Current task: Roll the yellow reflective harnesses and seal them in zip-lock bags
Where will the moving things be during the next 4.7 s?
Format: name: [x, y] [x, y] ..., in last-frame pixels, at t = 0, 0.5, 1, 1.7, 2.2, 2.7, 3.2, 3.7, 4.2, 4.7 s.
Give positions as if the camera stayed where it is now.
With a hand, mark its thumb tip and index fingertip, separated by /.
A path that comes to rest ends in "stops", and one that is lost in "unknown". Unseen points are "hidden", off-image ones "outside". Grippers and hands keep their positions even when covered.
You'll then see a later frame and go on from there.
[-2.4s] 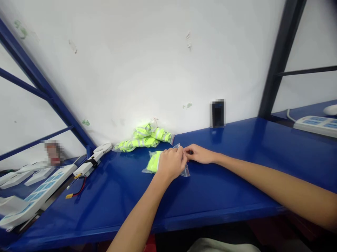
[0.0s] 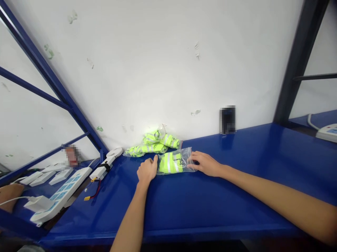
yellow reflective harness: [171, 163] [177, 165] [184, 169] [199, 148] [199, 145] stops
clear zip-lock bag: [174, 162] [179, 164] [182, 166] [149, 167] [140, 167] [128, 176] [133, 173] stops
yellow reflective harness: [171, 141] [171, 141] [171, 141] [171, 141] [171, 141] [170, 142] [175, 152] [172, 156] stops
clear zip-lock bag: [173, 142] [173, 142] [173, 142] [173, 142] [173, 142] [172, 143] [177, 153] [175, 158] stops
left hand: [156, 156]/[155, 165] [166, 165]/[167, 169] [170, 169]/[167, 173] [132, 162]/[128, 159] [150, 163]/[148, 164] [147, 160]/[149, 160] [176, 156]/[179, 155] [187, 160]/[184, 155] [183, 158]/[184, 159] [183, 157]/[184, 158]
right hand: [188, 165]/[189, 165] [190, 176]/[183, 153] [194, 181]/[184, 158] [207, 149]/[206, 134] [196, 158]/[190, 157] [177, 151]/[179, 148] [185, 165]/[184, 168] [193, 165]/[193, 170] [186, 156]/[188, 164] [187, 156]/[190, 162]

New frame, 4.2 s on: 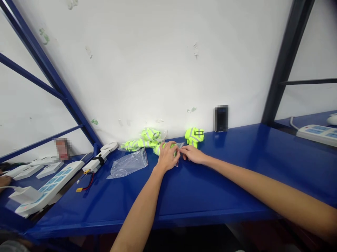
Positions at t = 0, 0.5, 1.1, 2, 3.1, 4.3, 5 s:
yellow reflective harness: [166, 148] [166, 149] [168, 151] [173, 157] [182, 146] [180, 138] [180, 138]
clear zip-lock bag: [169, 150] [170, 151] [172, 152] [171, 157] [169, 155] [127, 147] [117, 155]
left hand: [179, 152]/[179, 152] [178, 150]/[179, 152] [176, 145]/[178, 145] [173, 147]/[173, 149] [163, 146]/[166, 152] [132, 139]/[124, 142] [121, 156]/[116, 154]
right hand: [181, 150]/[183, 158] [182, 150]/[185, 155] [186, 151]/[188, 153] [180, 165]/[178, 151] [188, 140]/[194, 147] [175, 149]/[174, 139] [161, 142]/[158, 136]

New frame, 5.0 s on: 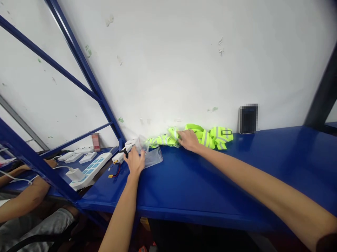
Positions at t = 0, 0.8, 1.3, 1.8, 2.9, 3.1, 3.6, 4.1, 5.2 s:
clear zip-lock bag: [141, 149] [147, 156] stops
yellow reflective harness: [175, 134] [184, 162] [181, 163] [184, 157] [188, 153] [188, 153] [189, 154] [193, 152] [193, 158]
clear zip-lock bag: [176, 134] [183, 164] [183, 164] [187, 157] [192, 155] [192, 155] [194, 156] [195, 152] [197, 158]
left hand: [143, 150]/[138, 148] [167, 142]/[167, 144] [198, 157]/[190, 152] [190, 146]/[190, 142] [197, 148]/[198, 153] [197, 148]/[198, 153] [199, 149]/[199, 153] [187, 141]/[188, 144] [187, 143]/[188, 150]
right hand: [180, 140]/[176, 134] [197, 170]/[188, 162] [203, 160]/[203, 165] [201, 155]/[197, 158] [201, 152]/[202, 158] [200, 153]/[203, 159] [202, 153]/[205, 158] [205, 156]/[200, 153] [201, 161]/[205, 160]

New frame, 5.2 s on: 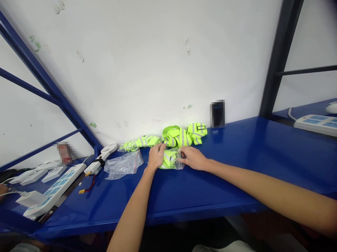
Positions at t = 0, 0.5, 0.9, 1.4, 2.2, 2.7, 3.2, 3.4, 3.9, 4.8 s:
yellow reflective harness: [169, 159] [171, 159] [172, 103] [177, 131] stops
clear zip-lock bag: [171, 159] [165, 159] [167, 157] [171, 161] [129, 165] [128, 164] [119, 165] stops
yellow reflective harness: [148, 141] [148, 141] [148, 141] [148, 141] [147, 142] [138, 146] [165, 174] [164, 170] [164, 164] [162, 163]
clear zip-lock bag: [150, 141] [150, 141] [150, 141] [150, 141] [148, 142] [140, 145] [168, 172] [167, 169] [168, 163] [167, 163]
left hand: [164, 144]/[166, 151] [161, 146]/[162, 153] [162, 149]/[161, 153] [164, 145]/[163, 152] [134, 163]/[127, 160] [130, 162]/[127, 158] [153, 147]/[157, 147] [179, 149]/[177, 150] [178, 152]/[180, 149] [180, 157]/[185, 155]
right hand: [179, 159]/[182, 158] [179, 153]/[186, 159] [186, 104]/[184, 108] [186, 131]/[186, 135] [154, 149]/[152, 143] [155, 144]/[154, 143] [181, 155]/[181, 162] [182, 155]/[190, 165] [183, 157]/[185, 160] [182, 155]/[186, 161]

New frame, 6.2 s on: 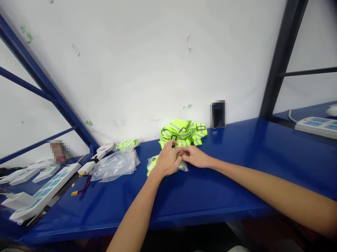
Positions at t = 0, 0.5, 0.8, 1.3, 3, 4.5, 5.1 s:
yellow reflective harness: [162, 164] [164, 162] [165, 164] [172, 168] [170, 127] stops
clear zip-lock bag: [167, 165] [166, 162] [167, 165] [166, 171] [112, 175] [102, 185] [102, 185]
yellow reflective harness: [127, 145] [127, 145] [127, 145] [127, 145] [127, 145] hidden [175, 160]
clear zip-lock bag: [128, 146] [128, 146] [128, 146] [128, 146] [128, 146] hidden [177, 162]
left hand: [180, 156]/[182, 156] [175, 150]/[177, 151] [177, 150]/[177, 146] [173, 154]/[175, 158] [98, 166]/[95, 169] unknown
right hand: [182, 157]/[183, 160] [183, 157]/[180, 155] [183, 164]/[177, 157] [182, 158]/[186, 159] [176, 117]/[172, 108] [181, 177]/[171, 174] [182, 168]/[183, 176]

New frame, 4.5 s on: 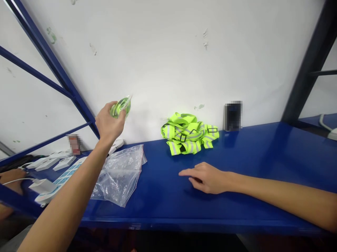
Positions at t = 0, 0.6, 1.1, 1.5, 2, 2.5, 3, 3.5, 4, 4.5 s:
yellow reflective harness: hidden [185, 162] [191, 165] [188, 165] [185, 163] [186, 173] [186, 178] [211, 181] [228, 130] [188, 172]
clear zip-lock bag: hidden [187, 165] [191, 169] [190, 169] [186, 163] [186, 173] [188, 181] [204, 184] [127, 173] [124, 167]
right hand: [190, 179]/[180, 176] [193, 172]/[193, 180] [194, 166]/[200, 179] [194, 164]/[195, 175] [198, 162]/[203, 162] [197, 169]/[192, 162] [203, 176]/[197, 173] [230, 167]/[218, 163] [243, 126]/[236, 122] [212, 167]/[197, 164]

